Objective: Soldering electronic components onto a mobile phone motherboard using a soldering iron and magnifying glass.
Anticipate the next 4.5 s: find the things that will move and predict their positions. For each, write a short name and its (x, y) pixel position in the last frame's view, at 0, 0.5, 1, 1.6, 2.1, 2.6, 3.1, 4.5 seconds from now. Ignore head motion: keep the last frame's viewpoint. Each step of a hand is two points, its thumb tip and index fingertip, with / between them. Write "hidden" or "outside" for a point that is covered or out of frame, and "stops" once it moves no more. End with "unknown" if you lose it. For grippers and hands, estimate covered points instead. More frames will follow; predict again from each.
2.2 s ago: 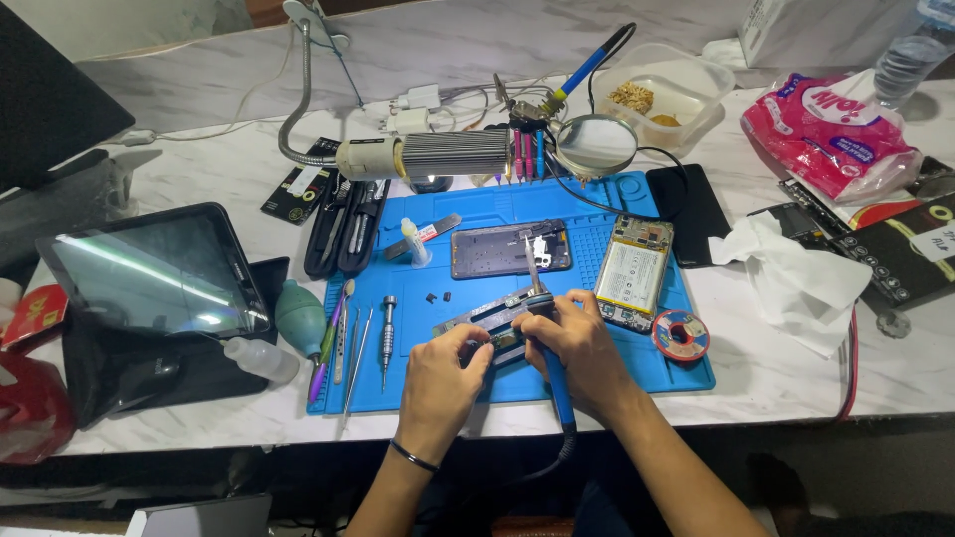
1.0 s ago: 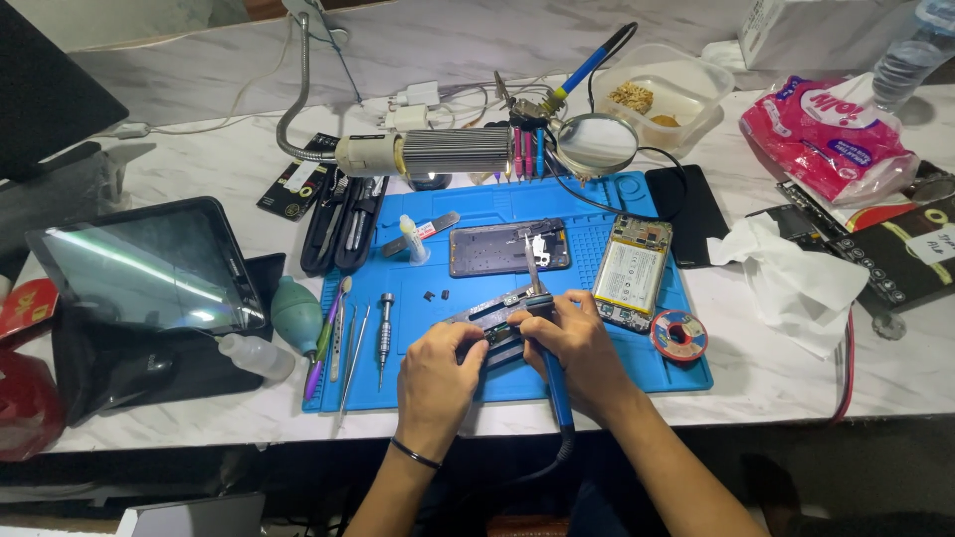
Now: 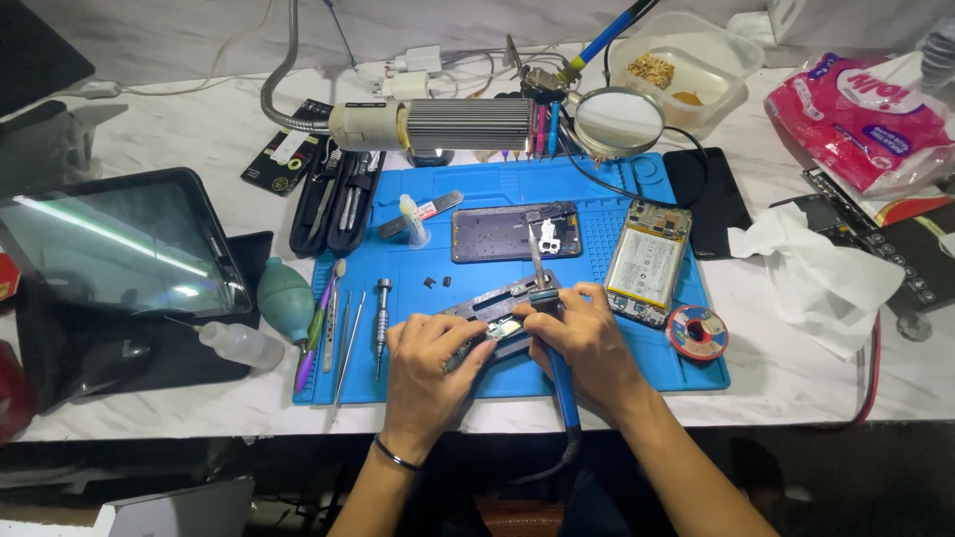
small green circuit board: (503, 327) (496, 327) (493, 317) (489, 317) (489, 317) (494, 313) (494, 313) (486, 317)
left hand: (491, 344)/(486, 331) (487, 350)/(484, 328) (482, 335)/(481, 321) (489, 344)/(488, 334) (479, 348)/(479, 335) (484, 324)/(483, 325) (483, 324)/(485, 326) (482, 346)/(478, 344)
right hand: (531, 332)/(525, 333) (530, 323)/(525, 325) (527, 319)/(526, 326) (517, 321)/(525, 332) (518, 322)/(525, 332) (522, 325)/(527, 333) (521, 326)/(527, 335) (512, 323)/(524, 333)

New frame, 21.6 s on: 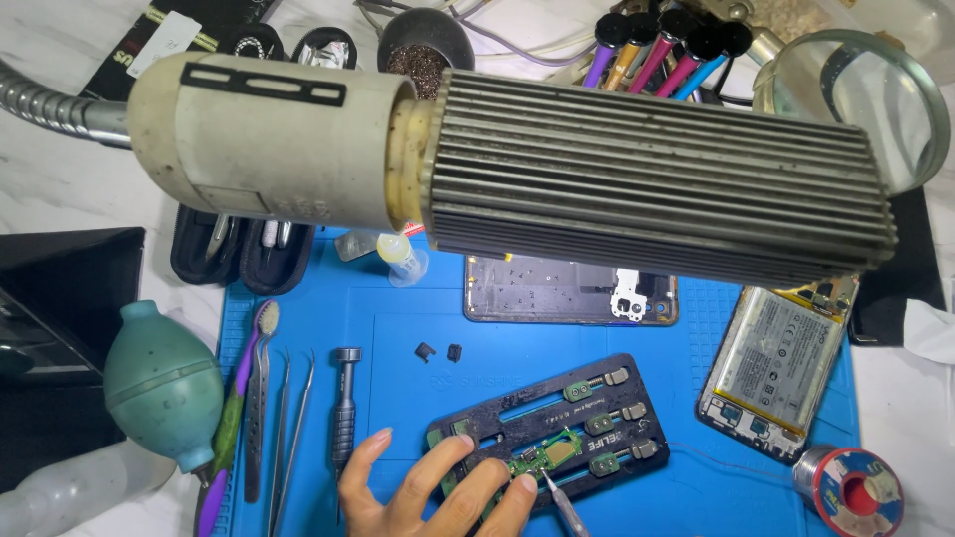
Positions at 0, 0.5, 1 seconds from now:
left hand: (532, 495)/(528, 481) (530, 495)/(529, 490) (524, 517)/(519, 512)

